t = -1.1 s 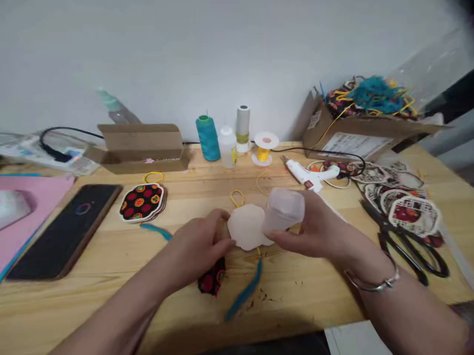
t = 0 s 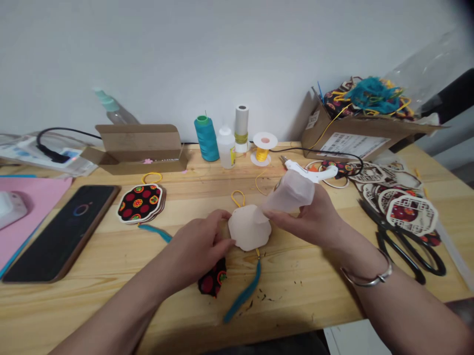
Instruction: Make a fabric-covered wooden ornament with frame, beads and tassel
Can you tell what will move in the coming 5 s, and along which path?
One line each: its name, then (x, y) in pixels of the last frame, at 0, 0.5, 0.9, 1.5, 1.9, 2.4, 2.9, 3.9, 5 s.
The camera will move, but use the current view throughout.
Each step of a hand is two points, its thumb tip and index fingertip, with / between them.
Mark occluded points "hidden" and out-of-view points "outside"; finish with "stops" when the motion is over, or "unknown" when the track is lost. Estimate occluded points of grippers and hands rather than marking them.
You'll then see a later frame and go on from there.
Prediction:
translucent squeeze glue bottle: (290, 193) (285, 198) (279, 207) (282, 198) (278, 206) (286, 189) (273, 194) (323, 171) (247, 150)
black patterned fabric piece: (211, 274) (211, 274) (211, 274) (211, 274) (211, 274) (211, 274) (211, 274) (210, 249) (204, 199)
left hand: (233, 239)/(232, 223) (233, 238)/(234, 221) (234, 238)/(235, 221) (234, 238)/(235, 221) (234, 238)/(234, 220) (234, 238)/(235, 221) (234, 238)/(235, 222) (218, 199)/(217, 195) (198, 197)/(201, 181)
right hand: (268, 211)/(273, 210) (264, 212)/(273, 210) (259, 224)/(265, 217) (262, 213)/(272, 211) (261, 226)/(268, 219) (259, 202)/(266, 200) (252, 206)/(257, 202) (292, 174)/(301, 152) (244, 164)/(232, 162)

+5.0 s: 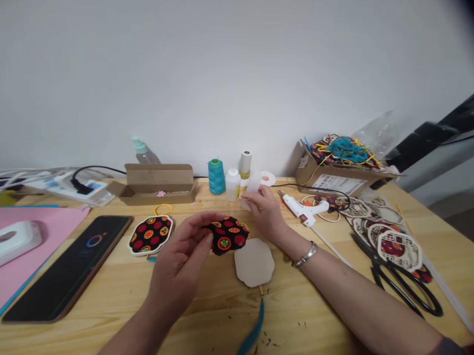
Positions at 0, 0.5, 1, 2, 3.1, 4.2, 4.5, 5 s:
black patterned fabric piece: (227, 236) (233, 237) (253, 243) (253, 246) (250, 246) (258, 260) stops
left hand: (215, 231)/(217, 217) (219, 236)/(221, 221) (238, 246)/(234, 218) (231, 238)/(237, 239) (237, 240)/(233, 244) (243, 263)/(239, 273) stops
right hand: (249, 199)/(239, 197) (258, 207)/(248, 202) (260, 227)/(265, 234) (260, 230)/(260, 235) (259, 234)/(267, 241) (265, 247)/(278, 252) stops

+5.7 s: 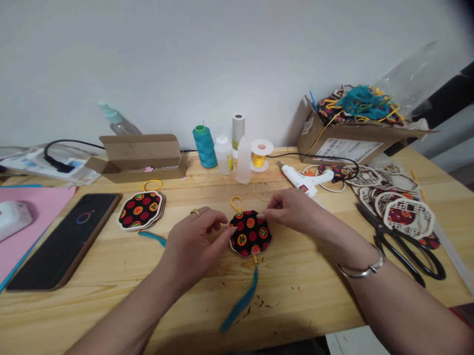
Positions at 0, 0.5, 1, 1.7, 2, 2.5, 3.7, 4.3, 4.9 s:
left hand: (232, 227)/(228, 226) (237, 239)/(238, 236) (241, 240)/(236, 238) (240, 241)/(236, 238) (240, 238)/(237, 233) (245, 245)/(246, 228) (226, 221)/(223, 220) (227, 222)/(222, 220) (238, 227)/(224, 245)
right hand: (258, 214)/(270, 218) (263, 219)/(254, 215) (263, 231)/(260, 226) (264, 232)/(259, 225) (262, 231)/(258, 219) (261, 234)/(246, 221) (273, 209)/(266, 207) (278, 221)/(263, 210) (252, 247)/(247, 232)

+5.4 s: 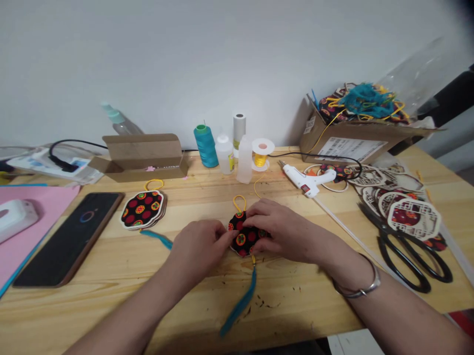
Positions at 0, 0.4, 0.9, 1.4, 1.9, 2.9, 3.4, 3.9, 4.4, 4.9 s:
left hand: (235, 229)/(227, 244) (234, 229)/(227, 242) (241, 231)/(243, 231) (241, 237)/(241, 230) (246, 239)/(252, 224) (247, 241)/(253, 227) (250, 246)/(252, 231) (242, 243)/(246, 224) (245, 245)/(247, 227) (230, 226)/(238, 214)
right hand: (251, 250)/(243, 232) (250, 250)/(243, 232) (251, 250)/(243, 233) (251, 252)/(243, 234) (268, 216)/(262, 221) (264, 235)/(266, 234) (262, 240)/(267, 237) (259, 240)/(251, 229) (262, 240)/(252, 228) (258, 236)/(248, 217)

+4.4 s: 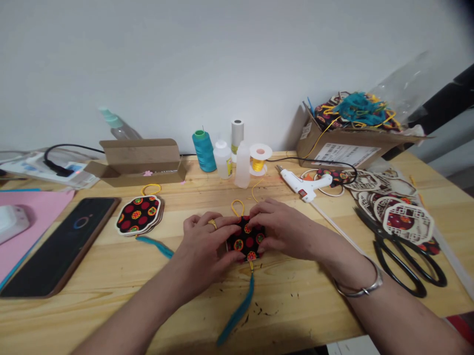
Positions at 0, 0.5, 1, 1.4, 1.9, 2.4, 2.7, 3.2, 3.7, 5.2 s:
left hand: (242, 251)/(245, 232) (227, 232)/(236, 219) (232, 236)/(241, 236) (230, 236)/(238, 239) (237, 244)/(236, 236) (235, 243)/(236, 231) (239, 248)/(243, 229) (239, 249)/(242, 230) (242, 252)/(244, 228) (240, 254)/(242, 229)
right hand: (260, 245)/(249, 234) (256, 241)/(245, 223) (247, 256)/(238, 236) (248, 255)/(238, 239) (264, 239)/(261, 232) (262, 238)/(261, 227) (261, 240)/(255, 232) (261, 243)/(253, 234) (258, 247)/(244, 233) (258, 251)/(255, 243)

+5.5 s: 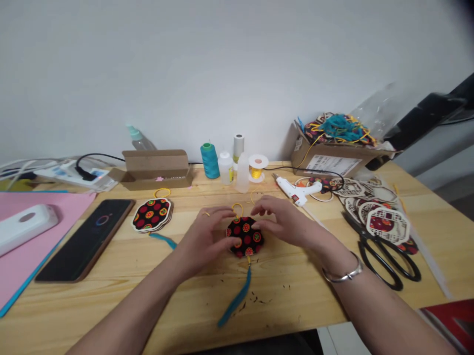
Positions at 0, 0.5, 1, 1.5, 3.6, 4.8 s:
black patterned fabric piece: (245, 237) (245, 239) (243, 239) (243, 239) (218, 224) (209, 215)
wooden ornament base with yellow loop and teal tassel: (245, 239) (245, 240) (243, 240) (243, 240) (218, 227) (209, 217)
large black scissors: (378, 248) (378, 248) (378, 248) (378, 248) (387, 225) (247, 233)
left hand: (239, 238)/(237, 215) (217, 224)/(218, 218) (211, 237)/(213, 227) (215, 234)/(216, 225) (219, 224)/(220, 208) (210, 215)/(204, 197)
right hand: (254, 225)/(253, 219) (249, 259)/(246, 208) (238, 261)/(241, 209) (238, 256)/(242, 205) (355, 236)/(357, 224) (243, 248)/(251, 233)

